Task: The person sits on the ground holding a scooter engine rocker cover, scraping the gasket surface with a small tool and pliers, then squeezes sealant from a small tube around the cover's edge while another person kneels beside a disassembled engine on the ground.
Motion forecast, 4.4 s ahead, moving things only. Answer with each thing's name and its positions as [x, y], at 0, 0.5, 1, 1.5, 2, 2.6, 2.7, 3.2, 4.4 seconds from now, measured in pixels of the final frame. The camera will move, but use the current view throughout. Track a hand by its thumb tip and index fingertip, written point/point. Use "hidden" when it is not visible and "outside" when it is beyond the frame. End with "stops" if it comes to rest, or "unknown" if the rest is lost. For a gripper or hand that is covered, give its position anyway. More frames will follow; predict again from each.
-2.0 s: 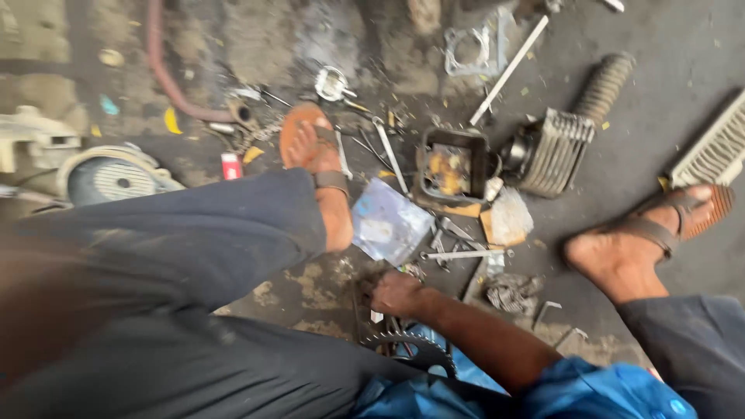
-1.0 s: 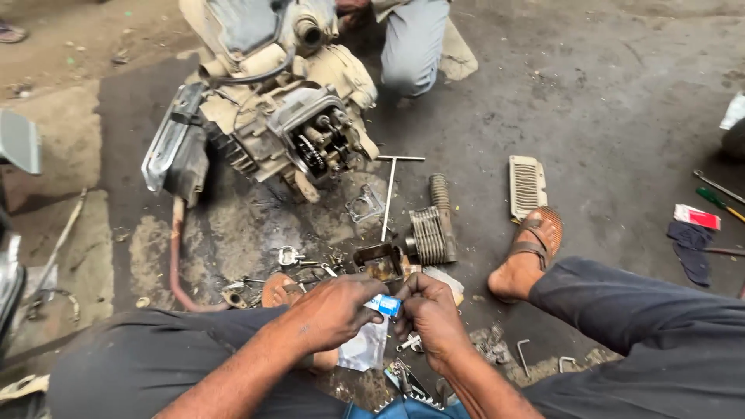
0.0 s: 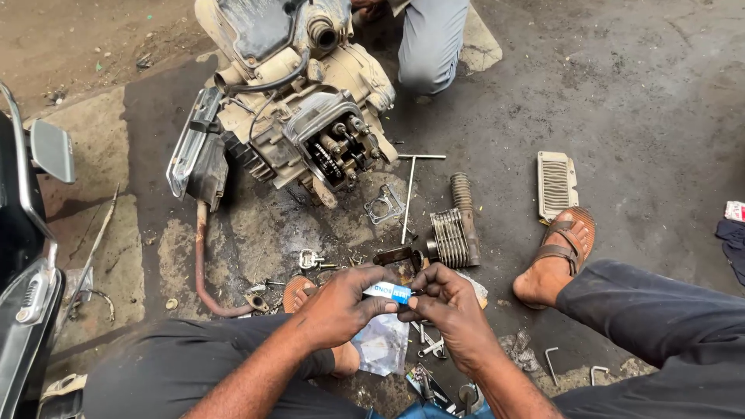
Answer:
blue and white sealant carton: [388, 292] [393, 295] [395, 301] [384, 307] [375, 292] [350, 274] [352, 306] [388, 390] [388, 390]
small blue and white sealant tube: hidden hidden hidden hidden hidden [409, 282] [424, 272] [402, 293] [399, 284]
left hand: [397, 309]/[398, 290] [400, 310]/[400, 289] [413, 312]/[417, 281] [410, 309]/[398, 280] [401, 306]/[392, 280] [378, 276]/[367, 258] [379, 296]/[366, 281] [394, 295]/[380, 295] [382, 287]/[385, 278]
right hand: [409, 298]/[413, 287] [416, 300]/[414, 284] [434, 277]/[414, 275] [415, 286]/[404, 280] [420, 270]/[394, 282] [418, 280]/[407, 271] [428, 272]/[420, 265] [409, 282]/[409, 292] [407, 289]/[402, 276]

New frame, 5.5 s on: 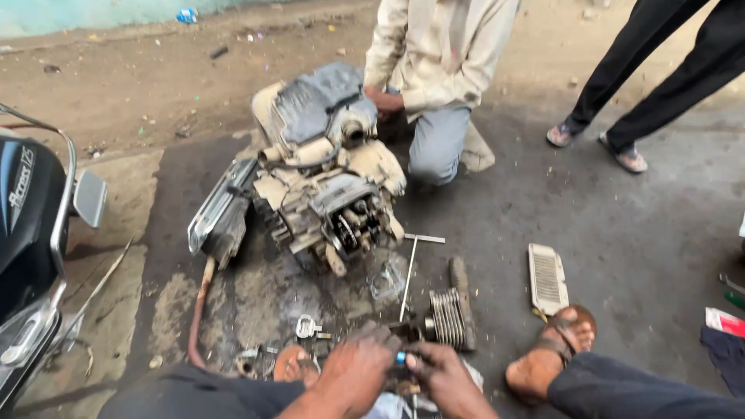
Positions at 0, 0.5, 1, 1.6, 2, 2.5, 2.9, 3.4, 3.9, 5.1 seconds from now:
small blue and white sealant tube: [403, 357] [525, 371] [566, 385] [427, 350] [421, 340] [478, 311] [494, 369] [430, 331] [425, 312] hidden
oil-stained metal rocker cover: [398, 333] [398, 333] [398, 333] [380, 344] [356, 338] [368, 337] outside [322, 376] [325, 335] [273, 338]
left hand: [379, 364]/[388, 348] outside [366, 346]/[362, 355] [362, 335]/[365, 337] [356, 325]/[355, 323] [372, 308]/[372, 293] [320, 348]/[340, 312] [308, 325]/[345, 315] [316, 318]/[346, 301] [245, 320]/[271, 307]
right hand: [406, 361]/[397, 357] [540, 381]/[520, 366] [575, 394]/[556, 381] [428, 356]/[420, 353] [425, 343]/[415, 347] [489, 315]/[469, 320] [505, 376]/[491, 366] [437, 337]/[424, 319] [433, 322]/[425, 307] [398, 288]/[379, 244]

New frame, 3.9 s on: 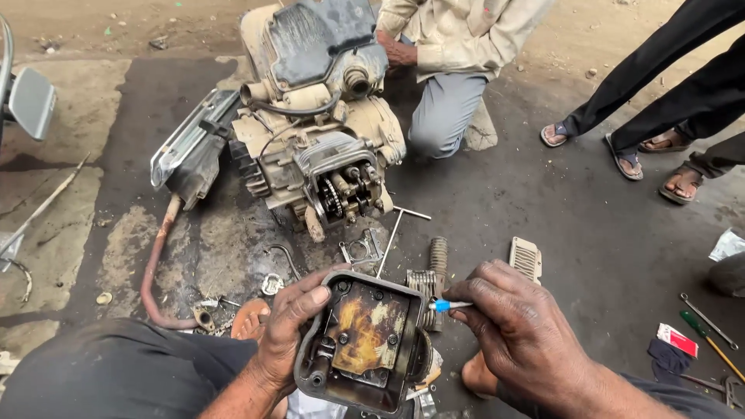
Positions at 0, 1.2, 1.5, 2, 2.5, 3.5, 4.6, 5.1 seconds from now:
small blue and white sealant tube: [448, 305] hidden hidden [452, 359] [454, 364] [453, 378] [459, 353] [462, 330]
oil-stained metal rocker cover: [361, 340] [291, 343] [257, 380] outside outside outside outside outside
left hand: [321, 291]/[352, 272] [236, 278]/[266, 267] [248, 280]/[279, 274] [289, 301]/[330, 275] [289, 302]/[329, 274] [288, 302]/[327, 274] [313, 314]/[343, 276] [317, 317]/[347, 281]
right hand: [456, 318]/[449, 299] [398, 262]/[385, 212] [408, 268]/[383, 218] [454, 365]/[425, 272] [457, 374]/[415, 288] [456, 386]/[420, 315] [466, 359]/[461, 323] [461, 343]/[464, 317]

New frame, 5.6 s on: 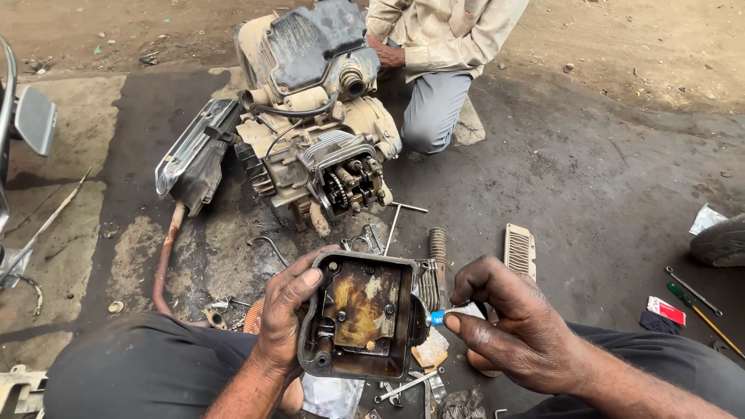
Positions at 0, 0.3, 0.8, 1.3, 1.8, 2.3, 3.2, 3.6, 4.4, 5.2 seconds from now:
small blue and white sealant tube: [447, 315] [440, 316] [416, 328] [418, 334] [408, 340] [437, 342] [406, 370] [400, 357] [440, 322] [433, 342]
oil-stained metal rocker cover: [360, 314] [357, 307] [353, 300] [350, 294] [354, 288] [345, 279] [342, 269] [346, 270] [347, 282] [344, 275]
left hand: [312, 275]/[339, 252] [310, 270]/[339, 256] [302, 263]/[330, 268] [297, 262]/[327, 259] [304, 261]/[327, 252] [291, 258]/[316, 256] [288, 254]/[309, 244] [293, 255]/[312, 244] [292, 255]/[317, 238] [284, 253]/[310, 243]
right hand: [456, 322]/[461, 306] [444, 324]/[457, 314] [420, 340]/[436, 343] [431, 342]/[444, 336] [417, 350]/[431, 349] [444, 348]/[428, 285] [406, 374]/[395, 300] [405, 362]/[382, 312] [444, 331]/[421, 266] [439, 345]/[405, 294]

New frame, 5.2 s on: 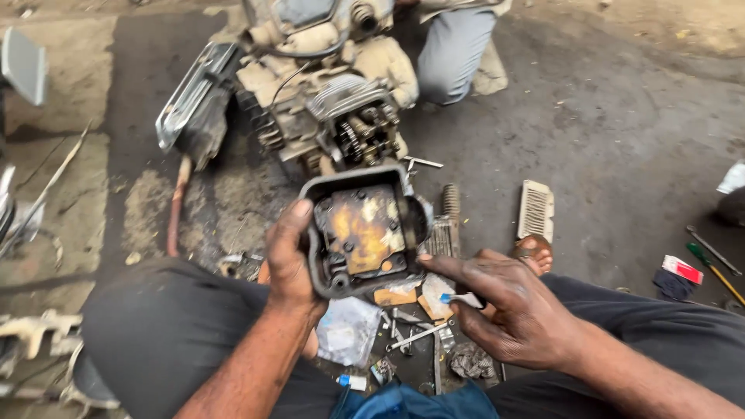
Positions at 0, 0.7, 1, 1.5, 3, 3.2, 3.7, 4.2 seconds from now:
small blue and white sealant tube: [456, 299] [488, 263] [494, 242] [515, 312] [498, 299] [506, 283] [527, 243] [454, 262]
oil-stained metal rocker cover: [362, 230] [369, 231] [371, 241] [377, 248] [382, 278] [386, 286] [388, 289] [413, 306]
left hand: [300, 206]/[326, 196] [302, 206]/[323, 181] [309, 216]/[332, 190] [324, 211]/[353, 192] [332, 228]/[369, 211] [339, 233]/[373, 217] [348, 240]/[374, 220] [392, 266]/[402, 246]
right hand: [461, 303]/[428, 251] [501, 275]/[481, 229] [509, 260]/[490, 207] [507, 341]/[450, 269] [479, 302]/[457, 242] [492, 292]/[453, 226] [505, 261]/[478, 227] [455, 259]/[440, 231]

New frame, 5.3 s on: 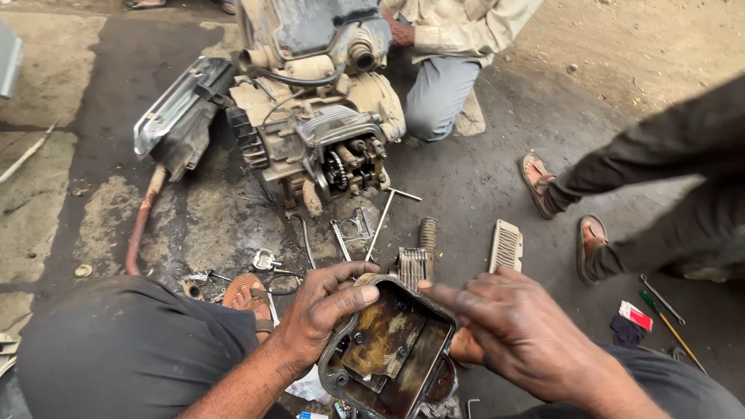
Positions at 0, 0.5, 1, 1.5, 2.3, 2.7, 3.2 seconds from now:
oil-stained metal rocker cover: [388, 346] [381, 335] [379, 329] [386, 333] [405, 348] [385, 329] [403, 313]
left hand: [365, 293]/[379, 282] [354, 278]/[376, 274] [349, 273]/[372, 267] [355, 279]/[375, 272] [392, 304]/[391, 282] [362, 282]/[375, 271] [366, 266]/[380, 266]
right hand: [464, 332]/[425, 281] [477, 333]/[450, 294] [476, 336]/[443, 298] [486, 334]/[454, 304] [469, 340]/[425, 283] [499, 334]/[457, 290] [465, 408]/[438, 398]

